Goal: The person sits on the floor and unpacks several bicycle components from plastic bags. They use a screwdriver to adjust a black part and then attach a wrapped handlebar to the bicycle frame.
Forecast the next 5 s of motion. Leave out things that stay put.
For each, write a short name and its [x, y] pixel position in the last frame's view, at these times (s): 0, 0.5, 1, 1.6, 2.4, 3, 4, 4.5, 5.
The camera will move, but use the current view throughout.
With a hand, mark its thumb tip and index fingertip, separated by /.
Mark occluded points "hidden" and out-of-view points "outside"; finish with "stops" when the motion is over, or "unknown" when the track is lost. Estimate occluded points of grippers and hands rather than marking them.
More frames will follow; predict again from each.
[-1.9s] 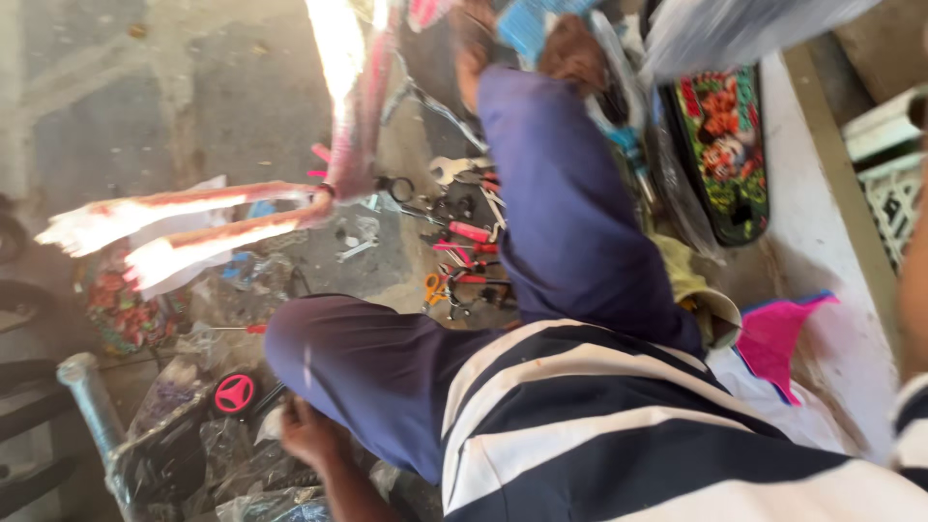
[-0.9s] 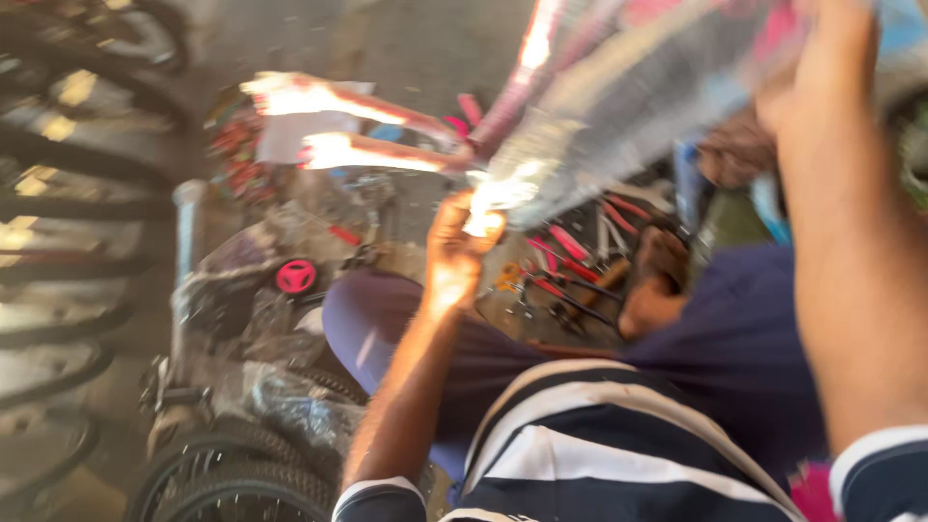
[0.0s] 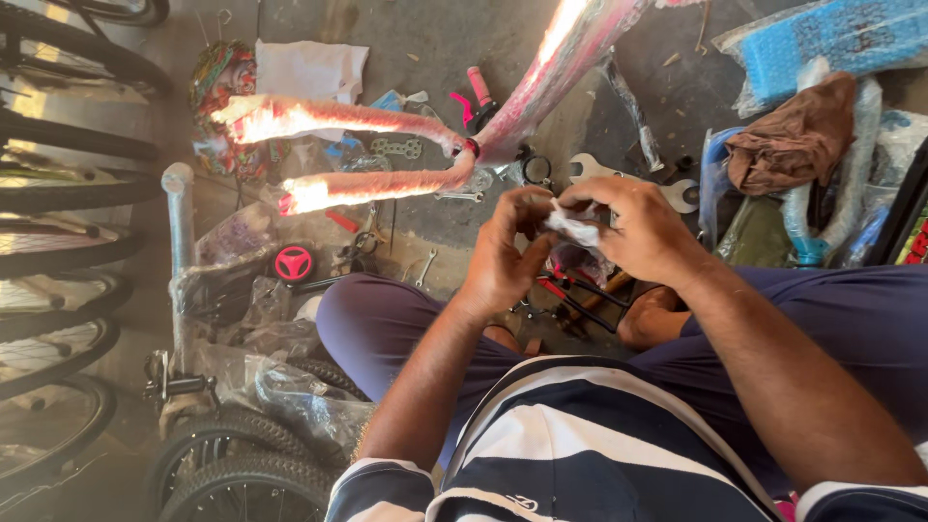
clear plastic bag: [577, 239] [591, 231] [583, 230] [573, 230] [567, 236] [565, 235] [574, 244] [583, 221] [571, 235]
left hand: [553, 238]/[542, 196] [572, 226]/[569, 202] [572, 227]/[562, 213] [564, 230]/[551, 213] [556, 239]/[541, 214] [562, 244]/[553, 225] [565, 246]/[566, 231] [556, 256]/[563, 242] [546, 244]/[547, 235]
right hand: [585, 227]/[566, 200] [615, 201]/[611, 191] [584, 227]/[608, 205] [592, 223]/[596, 211] [582, 229]/[605, 226] [574, 237]/[578, 224] [586, 234]/[584, 213] [566, 251]/[581, 251] [566, 244]/[565, 229]

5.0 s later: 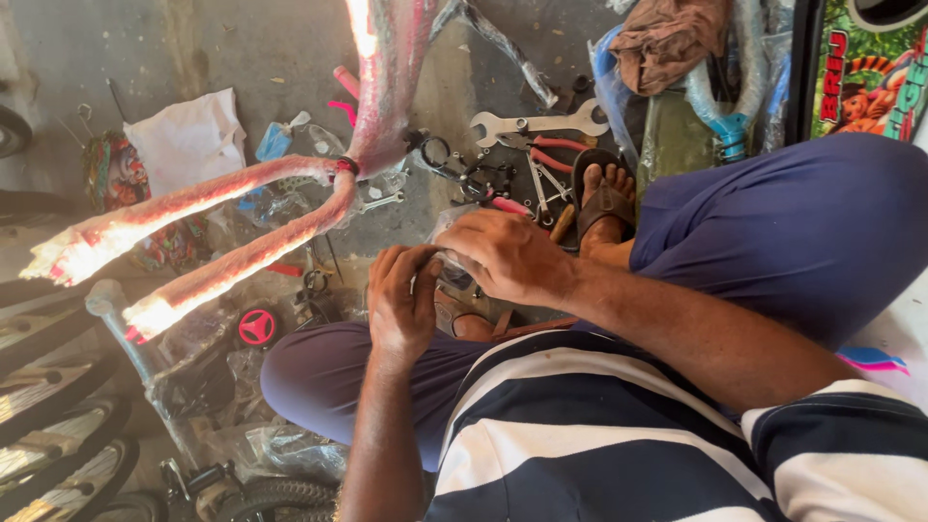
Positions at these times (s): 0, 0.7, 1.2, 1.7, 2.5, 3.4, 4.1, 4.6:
clear plastic bag: [454, 244] [457, 246] [452, 241] [456, 237] [454, 230] [454, 231] [423, 222] [446, 234]
black and pink mudguard: hidden hidden hidden hidden hidden hidden [427, 217] [451, 241]
red-handled pliers: [544, 149] [544, 149] [544, 149] [544, 149] [544, 149] [544, 149] [526, 163] [529, 101]
left hand: [436, 262]/[433, 253] [454, 259]/[447, 250] [461, 261]/[453, 254] [458, 253]/[450, 248] [458, 249]/[449, 233] [449, 245]/[436, 226] [389, 253]/[384, 238] [429, 249]/[428, 231]
right hand: [452, 256]/[443, 244] [472, 247]/[442, 235] [458, 251]/[461, 243] [476, 234]/[483, 206] [463, 240]/[459, 227] [473, 188]/[477, 189] [532, 175]/[541, 165] [522, 126]/[542, 119]

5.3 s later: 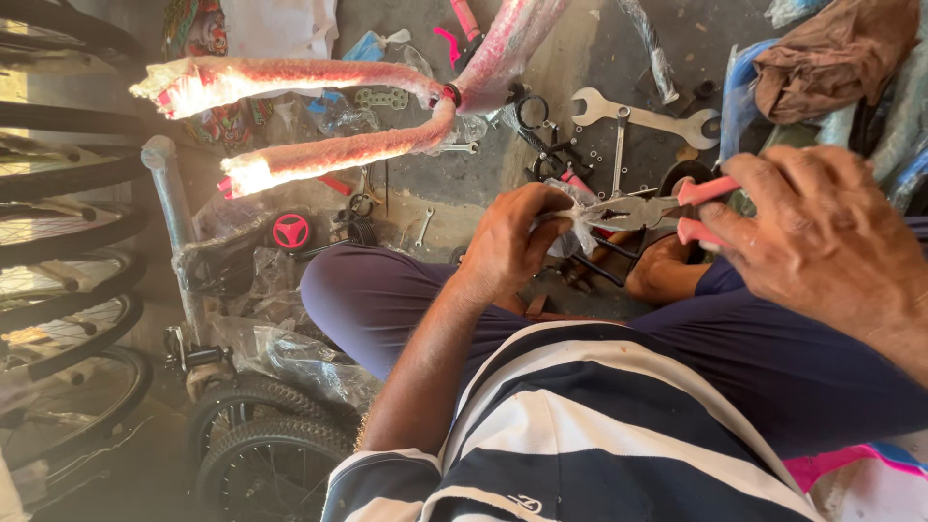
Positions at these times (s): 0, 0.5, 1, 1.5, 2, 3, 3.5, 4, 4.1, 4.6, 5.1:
clear plastic bag: [571, 218] [573, 216] [573, 217] [577, 233] [580, 233] [559, 226] [561, 218] [563, 207] [561, 202] [545, 213] [558, 190]
black and pink mudguard: hidden hidden hidden hidden hidden hidden [557, 233] hidden hidden hidden [551, 212]
red-handled pliers: [673, 213] [659, 219] [667, 233] [672, 237] [666, 237] [665, 236] [674, 228] [630, 170] [618, 179] [605, 197] [605, 197]
left hand: [567, 223]/[564, 204] [564, 232]/[571, 216] [569, 232]/[564, 219] [557, 239]/[557, 228] [564, 237]/[558, 227] [556, 216]/[556, 187] [538, 211]/[523, 186] [548, 222]/[534, 198] [543, 221]/[530, 198] [532, 208]/[518, 197] [504, 225]/[489, 224]
right hand: [698, 247]/[712, 201] [689, 245]/[748, 217] [687, 266]/[719, 239] [695, 262]/[716, 227] [706, 247]/[727, 231] [687, 261]/[705, 228] [684, 257]/[712, 229] [625, 202]/[646, 190] [605, 203]/[617, 182] [558, 211]/[549, 202] [594, 146]/[592, 142]

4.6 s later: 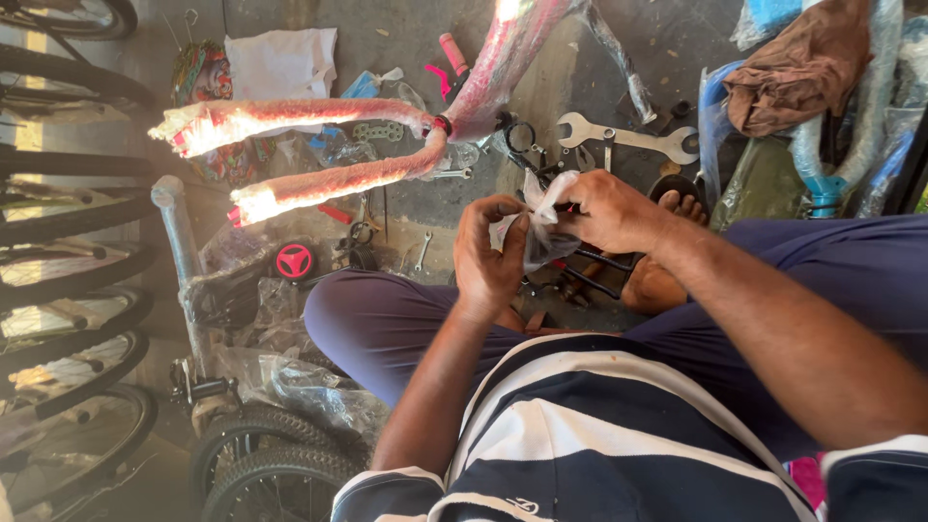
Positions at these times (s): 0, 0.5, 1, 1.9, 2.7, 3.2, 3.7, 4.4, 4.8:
clear plastic bag: [539, 225] [552, 203] [529, 225] [515, 225] [549, 243] [547, 242] [560, 237] [568, 240] [555, 226]
black and pink mudguard: hidden [545, 224] [532, 243] hidden hidden hidden hidden hidden hidden
left hand: [526, 220]/[513, 209] [499, 237]/[485, 236] [505, 211]/[503, 190] [500, 218]/[491, 203] [534, 251]/[511, 214] [531, 249]/[507, 219] [531, 258]/[516, 241] [533, 245]/[528, 226] [506, 215]/[505, 205]
right hand: [552, 223]/[544, 214] [585, 161]/[583, 157] [586, 150]/[581, 144] [528, 241]/[536, 230] [554, 214]/[531, 201] [542, 238]/[524, 208] [586, 158]/[577, 174] [563, 256]/[558, 237] [579, 254]/[579, 239]

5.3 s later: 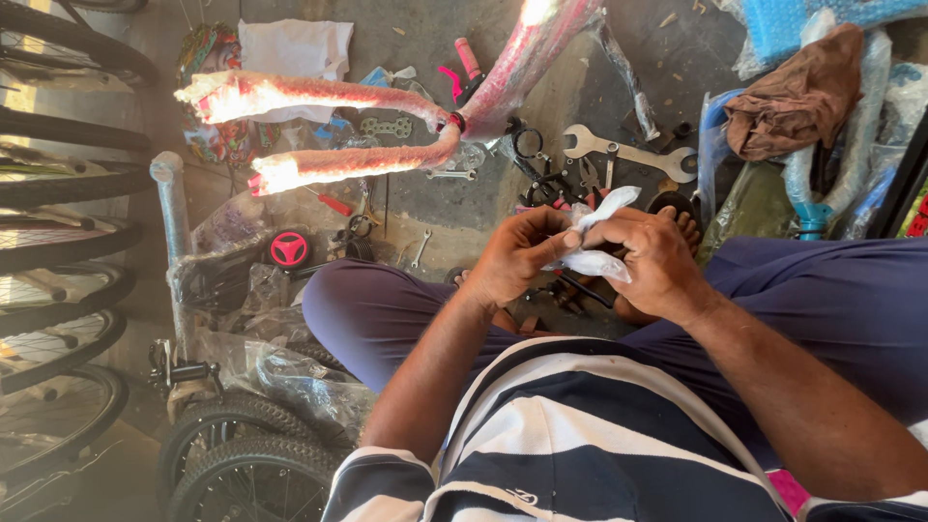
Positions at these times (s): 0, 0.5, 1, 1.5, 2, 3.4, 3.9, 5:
clear plastic bag: [592, 236] [588, 223] [590, 217] [617, 233] [627, 213] [521, 233] stops
black and pink mudguard: hidden hidden hidden hidden [635, 212] [511, 137] [492, 142] [487, 167]
left hand: [575, 236]/[576, 232] [536, 220]/[533, 218] [551, 233]/[540, 225] [597, 254]/[588, 246] [607, 283]/[569, 176] [511, 149]/[497, 123] [512, 161]/[488, 129] [511, 201]/[498, 183]
right hand: [584, 257]/[587, 242] [646, 241]/[652, 235] [598, 230]/[601, 212] [612, 252]/[611, 238] [649, 199]/[650, 187] [591, 228]/[579, 176] [576, 225]/[568, 186] [568, 236]/[567, 233]

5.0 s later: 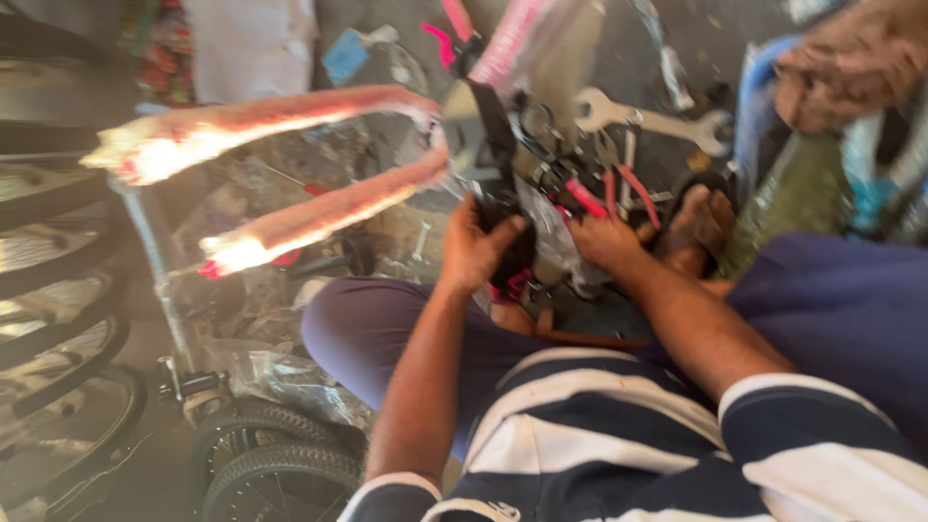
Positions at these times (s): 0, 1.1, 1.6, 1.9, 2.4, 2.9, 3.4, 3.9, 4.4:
black and pink mudguard: [493, 181] [504, 179] [503, 179] [517, 179] [521, 177] [519, 176] [507, 181] [510, 181] [519, 187]
red-handled screwdriver: [576, 220] [569, 274] [569, 273] [572, 285] [580, 282] stops
left hand: [523, 220]/[507, 197] [518, 231]/[502, 223] [525, 232]/[501, 223] [520, 237]/[507, 219] [521, 238]/[507, 224] [520, 236]/[505, 228] [522, 229]/[500, 215] [520, 230]/[501, 219] [521, 233]/[504, 229]
right hand: [583, 234]/[582, 229] [589, 300]/[573, 274] [587, 302]/[573, 272] [585, 302]/[570, 270] [585, 295]/[578, 273] [585, 282]/[574, 272] [588, 302]/[586, 272] [583, 297]/[581, 270] [585, 298]/[579, 271]

